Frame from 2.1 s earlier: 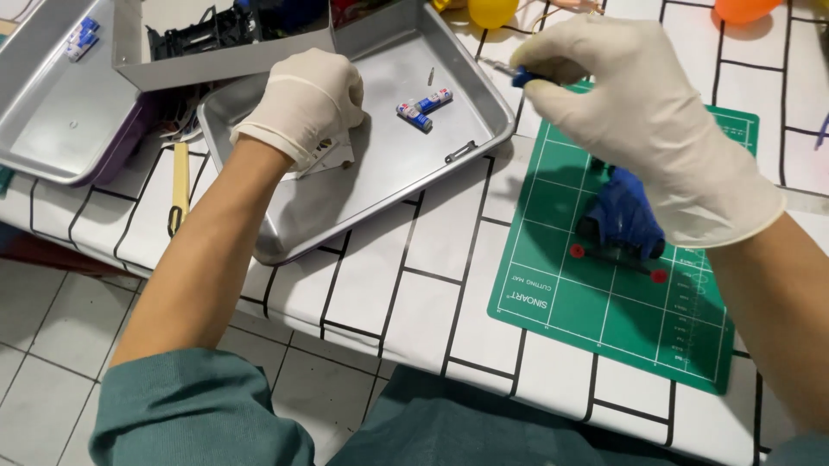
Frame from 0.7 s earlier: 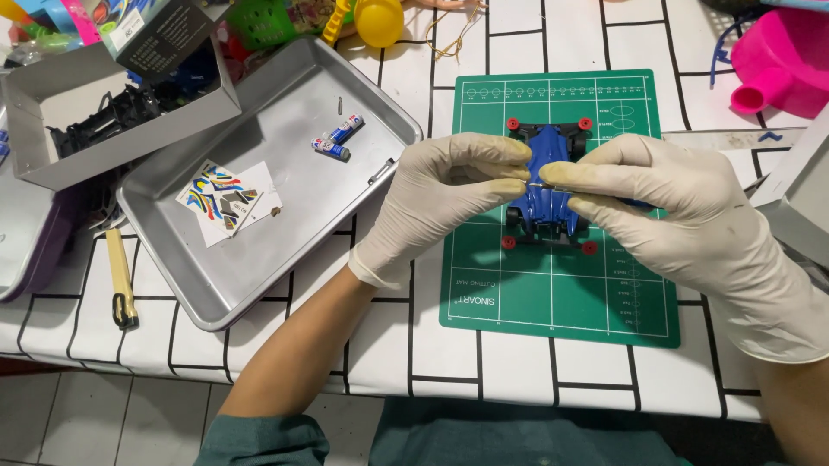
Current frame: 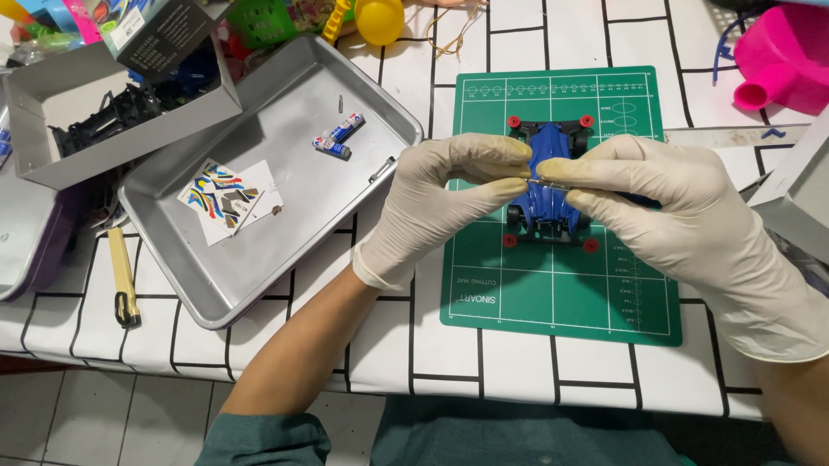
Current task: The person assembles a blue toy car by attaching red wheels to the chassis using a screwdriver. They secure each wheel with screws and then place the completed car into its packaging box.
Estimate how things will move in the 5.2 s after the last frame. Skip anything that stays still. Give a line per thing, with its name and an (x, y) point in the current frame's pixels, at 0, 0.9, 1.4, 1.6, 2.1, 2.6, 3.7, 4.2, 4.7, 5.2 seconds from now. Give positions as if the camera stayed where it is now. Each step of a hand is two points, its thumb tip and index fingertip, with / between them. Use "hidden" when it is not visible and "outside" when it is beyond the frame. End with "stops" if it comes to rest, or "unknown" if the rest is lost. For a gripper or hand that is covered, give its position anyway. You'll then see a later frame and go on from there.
blue-handled screwdriver: (609, 195) (614, 194) (586, 194) (578, 196) (572, 200) (595, 190) (612, 135) (557, 193) (549, 205) (537, 207)
small metal screw: (530, 181) (528, 187) (526, 191) (517, 193) (518, 197) (522, 186) (521, 163) (509, 238) stops
left hand: (527, 192)/(525, 156) (529, 192)/(526, 164) (535, 196)/(530, 168) (536, 202)/(531, 171) (543, 214)/(536, 149) (530, 193)/(520, 132) (479, 163)/(497, 114) (500, 240)/(497, 229) (501, 255)/(498, 235) (505, 257)/(497, 229)
right hand: (571, 200)/(551, 163) (570, 198)/(546, 175) (567, 197)/(543, 173) (563, 202)/(540, 167) (565, 202)/(541, 159) (568, 210)/(554, 155) (617, 140)/(610, 115) (552, 209)/(560, 151) (530, 218)/(535, 169) (523, 219)/(531, 178)

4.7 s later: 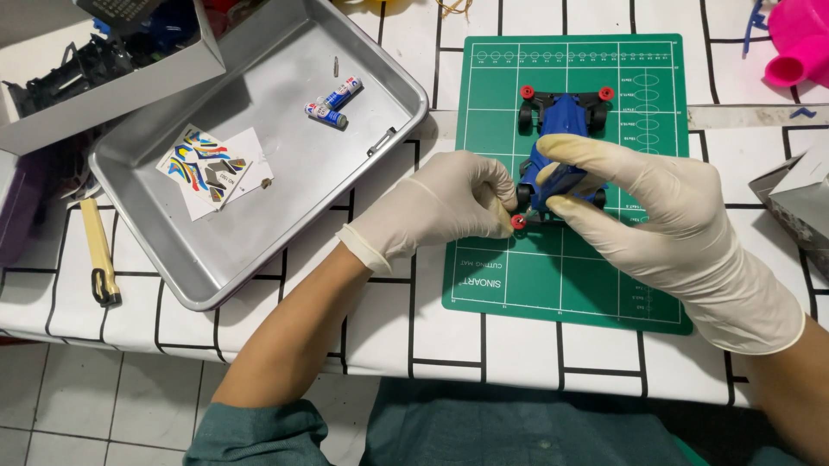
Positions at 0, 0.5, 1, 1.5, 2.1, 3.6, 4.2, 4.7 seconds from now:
blue-handled screwdriver: (570, 185) (556, 187) (555, 186) (543, 198) (541, 209) (534, 215) stops
left hand: (508, 237)/(506, 216) (513, 239)/(506, 209) (516, 233)/(518, 218) stops
right hand: (547, 199)/(558, 144) (539, 200)/(552, 154) (538, 207)/(556, 151) (533, 212)/(541, 171) (548, 206)/(537, 182) (540, 212)/(537, 182) (534, 208)/(527, 188) (534, 219)/(533, 185)

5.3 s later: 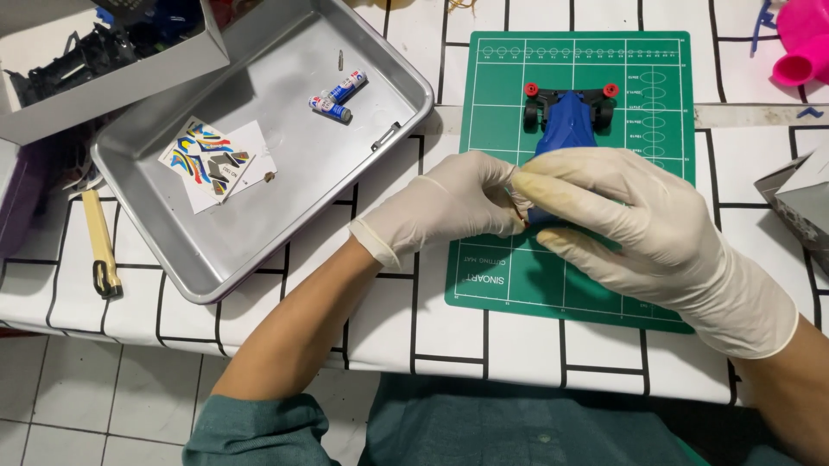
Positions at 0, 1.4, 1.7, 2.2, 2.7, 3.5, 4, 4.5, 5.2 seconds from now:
blue-handled screwdriver: (539, 216) (663, 140) (672, 128) (666, 130) (695, 116) (666, 139) (657, 147) (644, 163) (652, 159)
left hand: (518, 230)/(530, 218) (471, 184)/(478, 182) (254, 164)/(261, 157) (245, 187)/(244, 181) (378, 171)/(388, 172) (553, 189)/(556, 187) (552, 187)/(555, 186) (550, 191)/(556, 189) (552, 193)/(564, 180)
right hand: (540, 219)/(534, 181) (662, 127)/(684, 48) (657, 116)/(661, 99) (670, 116)/(688, 49) (713, 106)/(737, 22) (660, 141)/(714, 53) (644, 154)/(693, 70) (615, 167)/(670, 89) (629, 160)/(684, 76)

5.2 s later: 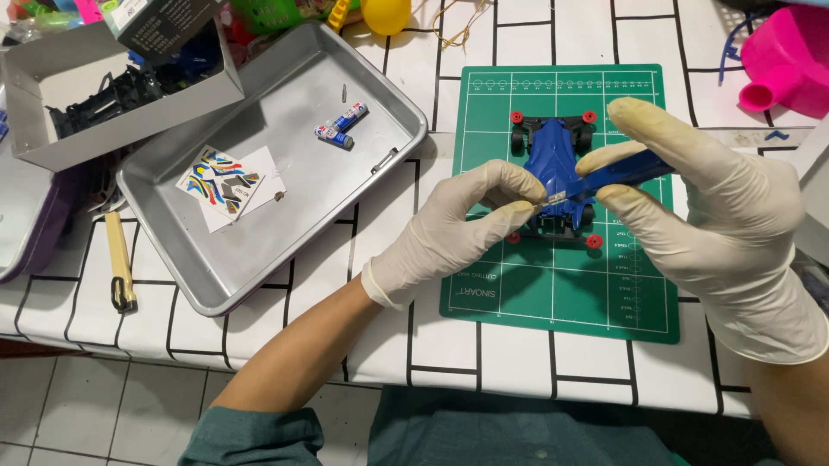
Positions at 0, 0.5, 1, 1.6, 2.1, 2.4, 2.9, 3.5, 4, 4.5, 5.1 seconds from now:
blue-handled screwdriver: (609, 176) (612, 176) (609, 179) (647, 175) (666, 236) (659, 231) (648, 226) (640, 226) (633, 230) stops
small metal screw: (543, 203) (543, 202) (542, 204) (563, 206) (606, 245) (604, 241) stops
left hand: (529, 208)/(540, 197) (534, 213)/(536, 208) (535, 212)/(537, 207) (540, 220)/(544, 195) (598, 256)/(601, 226) (599, 246)/(594, 234) (601, 256)/(598, 233) stops
right hand: (591, 177)/(628, 106) (595, 180)/(633, 103) (590, 183)/(626, 111) (635, 180)/(690, 86) (654, 241)/(663, 195) (649, 234)/(659, 187) (632, 227)/(647, 188) (628, 224)/(641, 184) (642, 233)/(642, 194) (661, 243)/(645, 203) (661, 249)/(647, 200)

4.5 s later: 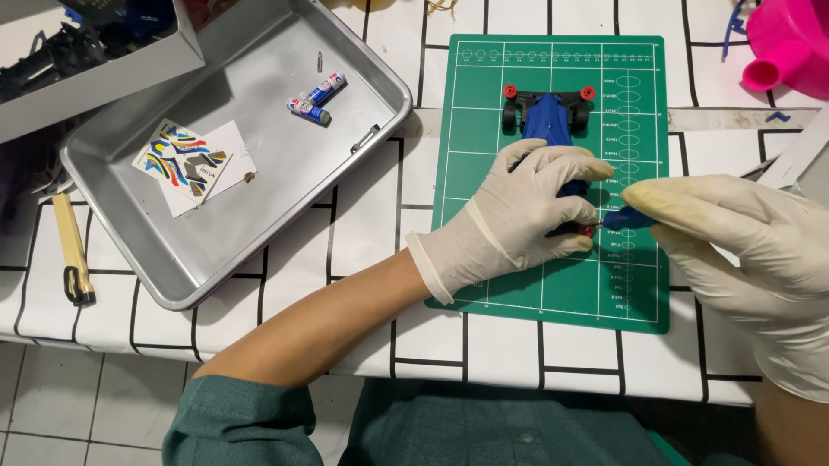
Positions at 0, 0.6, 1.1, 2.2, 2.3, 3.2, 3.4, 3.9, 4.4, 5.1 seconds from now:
blue-handled screwdriver: (628, 219) (633, 219) (637, 216) (649, 216) (647, 217) (613, 231) (620, 228) (624, 217) (619, 216) (616, 218)
left hand: (591, 248)/(588, 219) (593, 246)/(592, 220) (593, 247)/(594, 219) (600, 230)/(583, 228) (600, 230)/(582, 228) (598, 226)/(582, 232) (604, 228)/(584, 228) (592, 253)/(591, 213) stops
right hand: (659, 231)/(646, 189) (658, 237)/(647, 185) (654, 224)/(651, 176) (669, 216)/(662, 181) (665, 219)/(662, 184) (609, 230)/(615, 205) (619, 243)/(622, 194) (616, 222)/(629, 187) (609, 216)/(624, 188) (628, 231)/(622, 180)

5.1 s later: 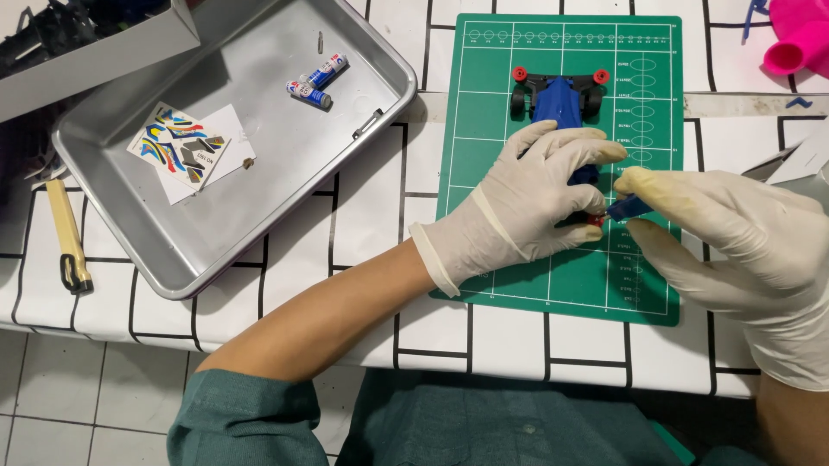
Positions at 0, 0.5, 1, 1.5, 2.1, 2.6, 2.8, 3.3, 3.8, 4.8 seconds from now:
blue-handled screwdriver: (630, 207) (636, 201) (644, 202) (660, 206) (664, 210) (665, 221) (666, 220) (671, 224) (662, 221) (664, 219)
right hand: (641, 222)/(638, 168) (650, 206)/(646, 160) (652, 216)/(658, 157) (645, 224)/(666, 181) (653, 233)/(679, 181) (640, 239)/(652, 192) (633, 239)/(654, 188) (635, 242)/(646, 194) (636, 231)/(638, 189) (633, 231)/(632, 172)

